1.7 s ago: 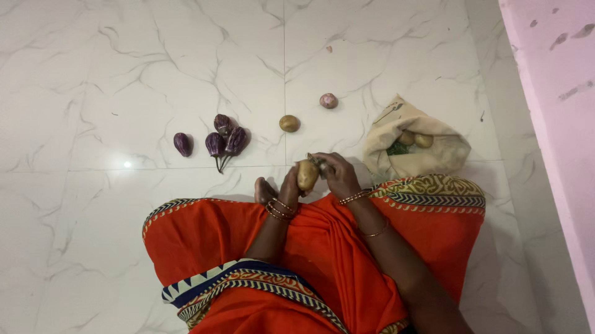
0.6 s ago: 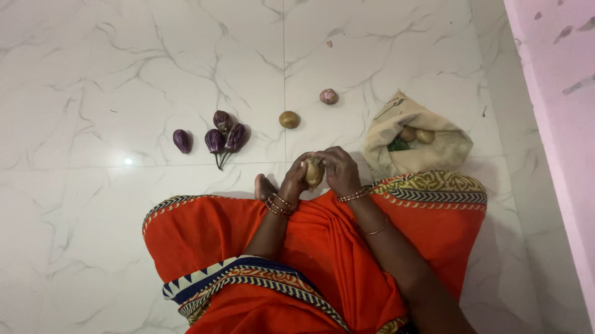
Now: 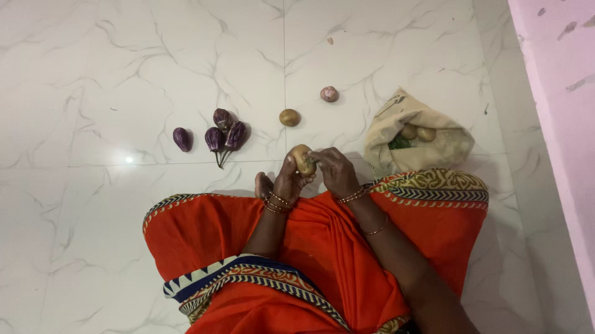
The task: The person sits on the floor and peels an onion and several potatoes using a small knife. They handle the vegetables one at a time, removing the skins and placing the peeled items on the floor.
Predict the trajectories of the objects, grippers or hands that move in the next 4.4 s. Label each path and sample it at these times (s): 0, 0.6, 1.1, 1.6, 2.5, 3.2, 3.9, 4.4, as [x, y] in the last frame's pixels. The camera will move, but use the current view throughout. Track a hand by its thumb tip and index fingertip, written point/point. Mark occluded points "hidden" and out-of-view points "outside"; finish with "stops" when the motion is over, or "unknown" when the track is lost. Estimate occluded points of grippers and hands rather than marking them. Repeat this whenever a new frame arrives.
large oval potato: [303, 160] [305, 159] [307, 163] [313, 169] [295, 157] [301, 161] [303, 171] [300, 170]
small green patterned cloth: [311, 160] [312, 168] [310, 170] [310, 167] [299, 169] [312, 160] [312, 161] [305, 166]
left hand: [288, 156]/[303, 150] [296, 158]/[298, 147] [304, 163]/[301, 152] [308, 166]/[307, 153] [291, 161]/[292, 155] [286, 158]/[304, 156] [290, 157]/[309, 168] [284, 157]/[306, 162]
right hand: [323, 163]/[310, 152] [325, 160]/[313, 157] [322, 164]/[308, 159] [323, 164]/[313, 159] [315, 169]/[301, 164] [320, 161]/[309, 153] [322, 159]/[311, 153] [320, 167]/[305, 159]

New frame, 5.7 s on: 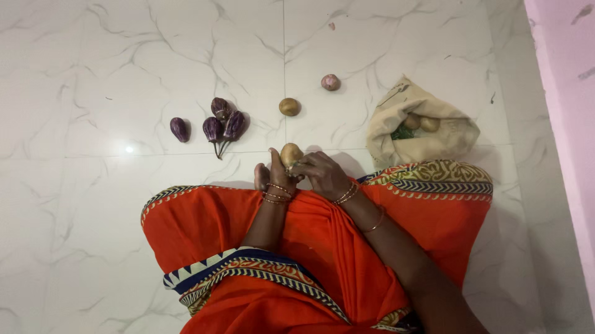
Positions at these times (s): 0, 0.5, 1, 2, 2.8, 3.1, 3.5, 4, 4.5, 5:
large oval potato: [292, 157] [297, 160] [291, 155] [306, 167] [280, 127] [272, 121] [280, 127] [279, 128] stops
small green patterned cloth: [294, 171] [310, 153] [295, 170] [310, 156] [318, 146] [318, 146] [360, 144] hidden hidden hidden
left hand: [270, 149]/[297, 153] [278, 146]/[305, 153] [271, 148]/[295, 154] [294, 147]/[309, 157] [290, 131]/[272, 115] [284, 130]/[264, 111] [287, 139]/[267, 118] [283, 143]/[274, 132] [285, 146]/[278, 136] [290, 151]/[285, 142]
right hand: [307, 170]/[294, 168] [318, 153]/[310, 143] [306, 170]/[295, 168] [319, 154]/[309, 149] [324, 149]/[318, 140] [327, 151]/[320, 142] [357, 143]/[357, 144] [408, 123]/[412, 119] [391, 133]/[398, 109] [386, 124]/[403, 108]

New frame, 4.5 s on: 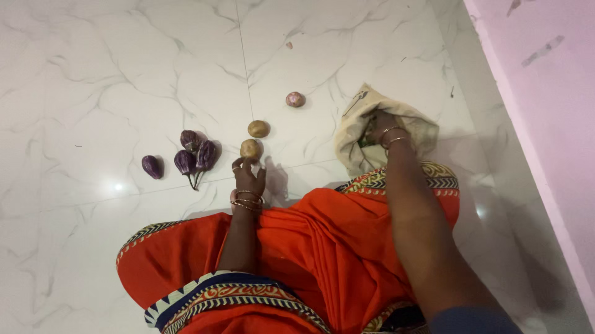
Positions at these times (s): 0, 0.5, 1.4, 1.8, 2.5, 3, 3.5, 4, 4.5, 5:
smooth tan potato: hidden hidden [275, 172] [270, 169] [271, 167] [279, 168] [280, 171] [270, 166] [287, 171] [270, 165]
small green patterned cloth: hidden hidden [293, 166] [297, 161] [279, 167] [286, 166] [282, 171] [274, 173] [292, 159] [278, 171]
left hand: [263, 168]/[254, 159] [267, 173]/[262, 164] [261, 162]/[278, 156] [259, 163]/[272, 157] [261, 164]/[275, 155] [282, 175]/[278, 157] [282, 173]/[279, 160] [276, 169]/[271, 158] [288, 175]/[285, 159] [274, 168]/[271, 158]
right hand: [365, 140]/[369, 115] [359, 132]/[372, 114] [284, 184]/[283, 160] [294, 165]/[294, 142] [287, 174]/[279, 165] [294, 167]/[284, 156] [293, 166]/[281, 161] [288, 172]/[277, 164] [297, 161]/[288, 154] [288, 171]/[280, 162]

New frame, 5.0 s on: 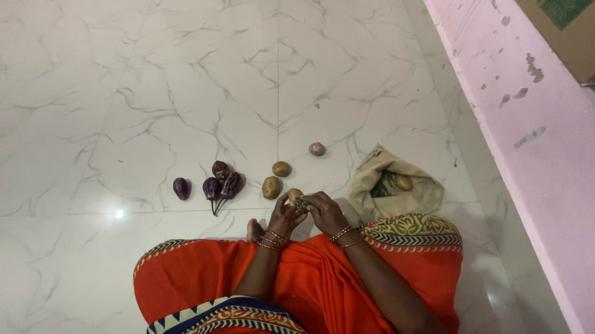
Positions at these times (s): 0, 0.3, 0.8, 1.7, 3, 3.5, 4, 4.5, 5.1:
smooth tan potato: [295, 198] [306, 209] [296, 199] [299, 200] [297, 201] [308, 207] [297, 202] [306, 207] [304, 206]
small green patterned cloth: [300, 204] [306, 203] [305, 201] [308, 198] [303, 205] [312, 199] [302, 203] [312, 200] [303, 206]
left hand: [294, 202]/[292, 193] [307, 216]/[303, 198] [292, 201]/[293, 194] [296, 203]/[294, 193] [298, 205]/[293, 195] [306, 212]/[303, 197] [301, 208]/[293, 196] [306, 210]/[302, 197] [305, 210]/[299, 196]

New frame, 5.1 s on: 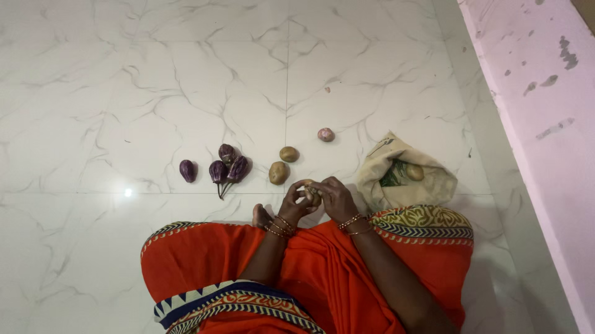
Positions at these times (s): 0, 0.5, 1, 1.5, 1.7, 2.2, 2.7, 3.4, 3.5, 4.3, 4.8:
left hand: [313, 196]/[307, 183] [308, 193]/[302, 181] [315, 200]/[311, 184] [305, 190]/[299, 181] [304, 191]/[297, 182] [314, 199]/[310, 184] [302, 189]/[297, 180] [307, 193]/[305, 181] [301, 189]/[298, 179] [307, 195]/[303, 182] [312, 201]/[306, 184]

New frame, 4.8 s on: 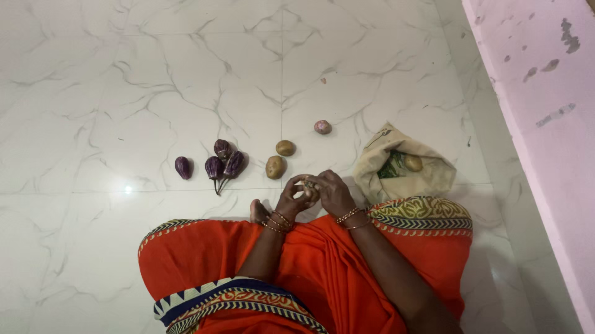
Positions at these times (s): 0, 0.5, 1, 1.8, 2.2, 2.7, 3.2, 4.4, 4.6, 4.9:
smooth tan potato: [310, 186] [308, 185] [310, 186] [297, 179] [303, 181] [297, 178] [311, 187] [305, 184] [301, 185] [297, 181]
small green patterned cloth: [308, 187] [315, 179] [309, 185] [313, 184] [309, 180] [307, 188] [324, 178] [314, 180] [305, 186] [297, 189]
left hand: [312, 194]/[305, 177] [310, 192]/[303, 176] [312, 193]/[306, 175] [301, 181]/[297, 173] [304, 183]/[304, 174] [297, 179]/[297, 172] [307, 187]/[309, 176] [294, 180]/[302, 178] [288, 177]/[304, 182] [283, 175]/[302, 186]
right hand: [319, 185]/[308, 176] [319, 183]/[312, 172] [320, 184]/[309, 177] [308, 193]/[306, 173] [314, 184]/[308, 173] [312, 191]/[307, 182] [325, 182]/[318, 173] [318, 185]/[312, 177] [314, 191]/[305, 184] [310, 192]/[298, 188]

